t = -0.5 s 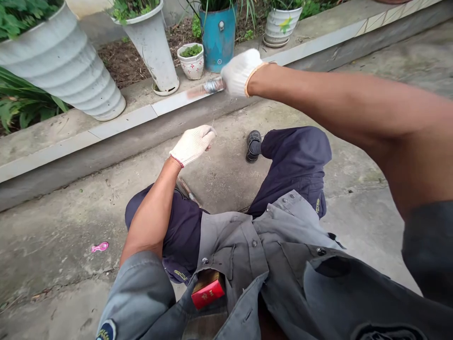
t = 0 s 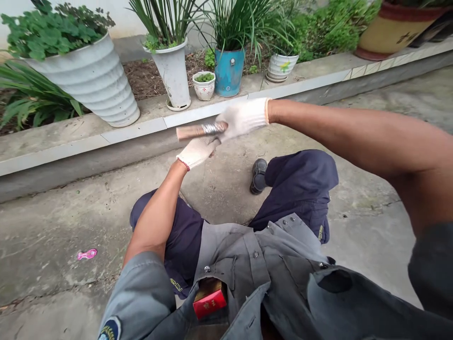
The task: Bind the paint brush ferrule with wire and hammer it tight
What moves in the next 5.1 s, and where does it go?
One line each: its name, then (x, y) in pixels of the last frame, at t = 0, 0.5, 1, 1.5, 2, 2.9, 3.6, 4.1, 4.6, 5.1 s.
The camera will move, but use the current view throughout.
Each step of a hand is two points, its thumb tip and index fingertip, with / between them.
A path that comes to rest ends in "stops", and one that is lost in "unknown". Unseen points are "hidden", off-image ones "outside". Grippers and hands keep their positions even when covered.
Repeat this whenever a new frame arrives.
wooden stick wound with silver wire: (226, 126) (238, 142) (232, 119) (237, 149) (239, 123) (245, 130) (241, 123) (237, 140) (246, 135) (236, 125)
wooden stick with a narrow wire band: (192, 197) (191, 194) (198, 186) (203, 178) (211, 171) (211, 170) (213, 173) (213, 178) (214, 181) (215, 183)
left hand: (218, 142)/(218, 148) (214, 140)/(212, 149) (225, 140)/(221, 149) (217, 135)/(215, 144) (228, 138)/(223, 145) (228, 139)/(225, 149) (229, 145)/(227, 153) (223, 141)/(219, 150) (223, 144)/(221, 153) (229, 146)/(226, 156)
right hand: (224, 142)/(229, 134) (240, 154)/(242, 152) (227, 127)/(229, 126) (241, 153)/(239, 152) (238, 129)/(236, 128) (244, 133)/(242, 134) (240, 126)/(239, 128) (237, 145)/(236, 146) (243, 139)/(242, 139) (230, 130)/(232, 131)

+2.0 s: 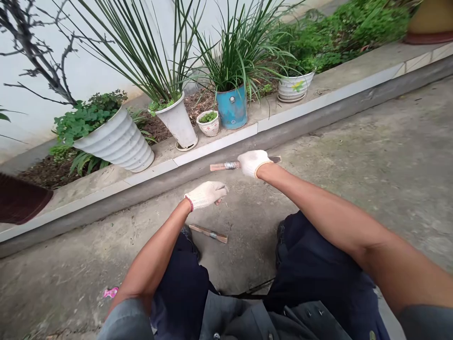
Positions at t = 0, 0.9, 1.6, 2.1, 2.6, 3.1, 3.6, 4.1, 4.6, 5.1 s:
wooden stick wound with silver wire: (245, 163) (252, 171) (247, 163) (241, 188) (254, 177) (239, 170) (247, 192) (248, 164) (239, 187) (238, 181)
wooden stick with a narrow wire band: (208, 233) (209, 229) (213, 232) (213, 236) (215, 240) (216, 243) (216, 247) (218, 247) (220, 254) (222, 262)
left hand: (227, 190)/(223, 198) (228, 190)/(227, 200) (231, 195)/(230, 205) (224, 191)/(222, 199) (225, 194)/(224, 202) (231, 196)/(230, 205) (220, 189)/(220, 196) (232, 196)/(230, 204) unknown
right hand: (244, 171)/(243, 167) (251, 176)/(250, 175) (245, 168)/(246, 168) (240, 196)/(241, 193) (250, 183)/(251, 181) (232, 176)/(236, 175) (252, 196)/(249, 194) (247, 170)/(247, 168) (236, 197)/(238, 194) unknown

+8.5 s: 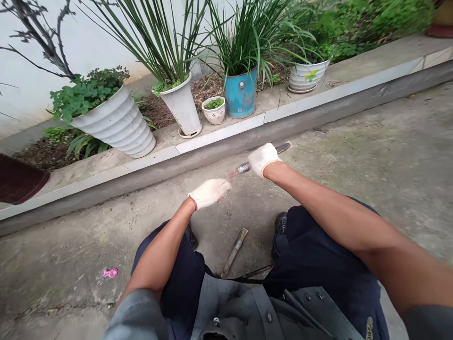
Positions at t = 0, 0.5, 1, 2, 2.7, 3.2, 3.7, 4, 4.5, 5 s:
wooden stick wound with silver wire: (257, 161) (243, 183) (256, 165) (249, 173) (256, 172) (244, 161) (252, 172) (246, 171) (251, 161) (253, 181)
wooden stick with a narrow wire band: (235, 252) (246, 260) (248, 258) (256, 256) (268, 259) (269, 256) (268, 253) (268, 254) (264, 250) (264, 248)
left hand: (229, 186)/(229, 194) (223, 183)/(221, 190) (228, 185)/(226, 194) (226, 182)/(222, 191) (230, 188)/(226, 197) (235, 185)/(237, 193) (229, 185)/(226, 194) (232, 178)/(232, 186) (234, 187)/(235, 191) (237, 189)/(233, 193)
right hand: (252, 166)/(253, 165) (241, 189)/(241, 189) (255, 169)/(256, 168) (251, 175)/(250, 176) (259, 176)/(257, 176) (242, 166)/(243, 165) (256, 174)/(254, 176) (240, 182)/(243, 178) (248, 162)/(249, 163) (259, 186)/(253, 187)

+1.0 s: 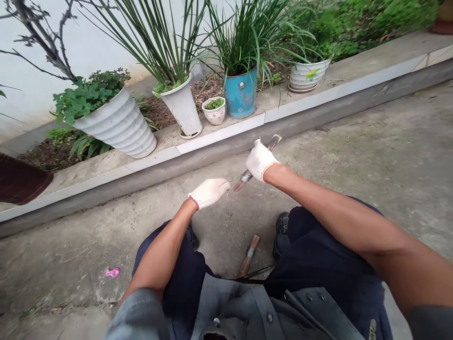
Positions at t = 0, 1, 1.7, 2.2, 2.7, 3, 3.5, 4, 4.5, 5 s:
wooden stick wound with silver wire: (256, 164) (249, 172) (257, 171) (244, 161) (253, 171) (247, 171) (252, 161) (253, 181) (244, 158) (244, 166)
wooden stick with a narrow wire band: (248, 258) (256, 255) (269, 258) (269, 255) (268, 253) (268, 253) (264, 250) (265, 247) (271, 243) (269, 243)
left hand: (229, 185)/(227, 193) (226, 181)/(223, 190) (231, 188)/(227, 197) (236, 185)/(238, 193) (230, 184)/(226, 194) (232, 178)/(232, 185) (234, 187)/(235, 190) (237, 188)/(233, 193) (233, 179)/(234, 177) (232, 189)/(236, 186)
right hand: (255, 168)/(256, 168) (252, 174)/(251, 175) (259, 176)/(257, 175) (242, 165)/(243, 165) (256, 174)/(254, 175) (240, 181)/(243, 178) (248, 162)/(250, 162) (260, 186)/(254, 187) (237, 164)/(241, 161) (240, 175)/(242, 171)

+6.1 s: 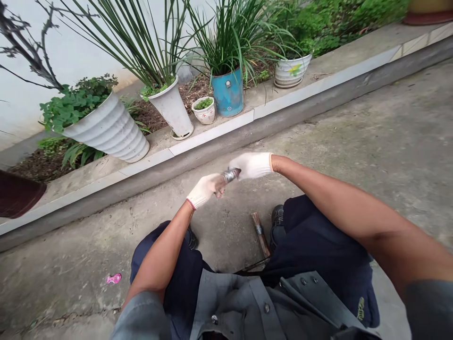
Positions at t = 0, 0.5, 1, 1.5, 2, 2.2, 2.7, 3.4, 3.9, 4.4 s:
wooden stick wound with silver wire: (240, 171) (240, 155) (241, 180) (234, 149) (245, 175) (241, 178) (244, 149) (237, 168) (238, 155) (237, 176)
wooden stick with a narrow wire band: (260, 235) (255, 236) (246, 242) (251, 235) (260, 229) (260, 230) (262, 227) (263, 229) (256, 230) (250, 230)
left hand: (227, 180)/(226, 185) (233, 187)/(234, 189) (223, 184)/(221, 189) (222, 177)/(226, 181) (219, 180)/(220, 188) (220, 178)/(221, 184) (224, 180)/(228, 182) (219, 175)/(221, 179) (215, 175)/(218, 178) (211, 174)/(213, 178)
right hand: (240, 178)/(237, 178) (239, 156)/(238, 157) (247, 184)/(244, 184) (231, 154)/(231, 151) (246, 180)/(246, 179) (243, 185)/(240, 183) (244, 150)/(242, 151) (236, 175)/(234, 172) (238, 157)/(238, 157) (241, 179)/(237, 180)

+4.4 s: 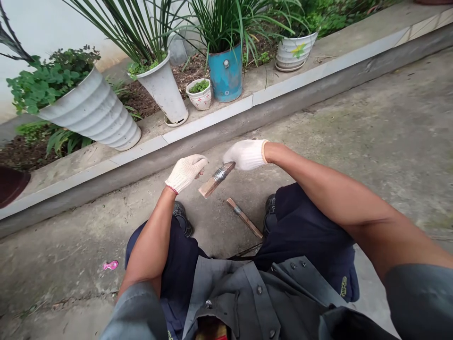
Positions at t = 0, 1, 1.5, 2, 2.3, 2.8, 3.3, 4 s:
wooden stick wound with silver wire: (233, 164) (235, 158) (236, 139) (239, 159) (231, 141) (236, 147) (234, 149) (225, 145)
wooden stick with a narrow wire band: (245, 218) (246, 217) (251, 212) (258, 213) stops
left hand: (206, 161)/(208, 167) (215, 167)/(214, 173) (214, 169)/(218, 171) (211, 166)/(210, 172) (216, 166)/(220, 169) (214, 170)/(214, 177) (212, 159)/(214, 164) (211, 165)/(216, 164)
right hand: (237, 167)/(233, 168) (236, 164)/(235, 164) (239, 141)/(237, 141) (242, 164)/(239, 163) (230, 148)/(229, 146) (236, 147)/(237, 149) (233, 160)/(233, 157) (222, 154)/(224, 150)

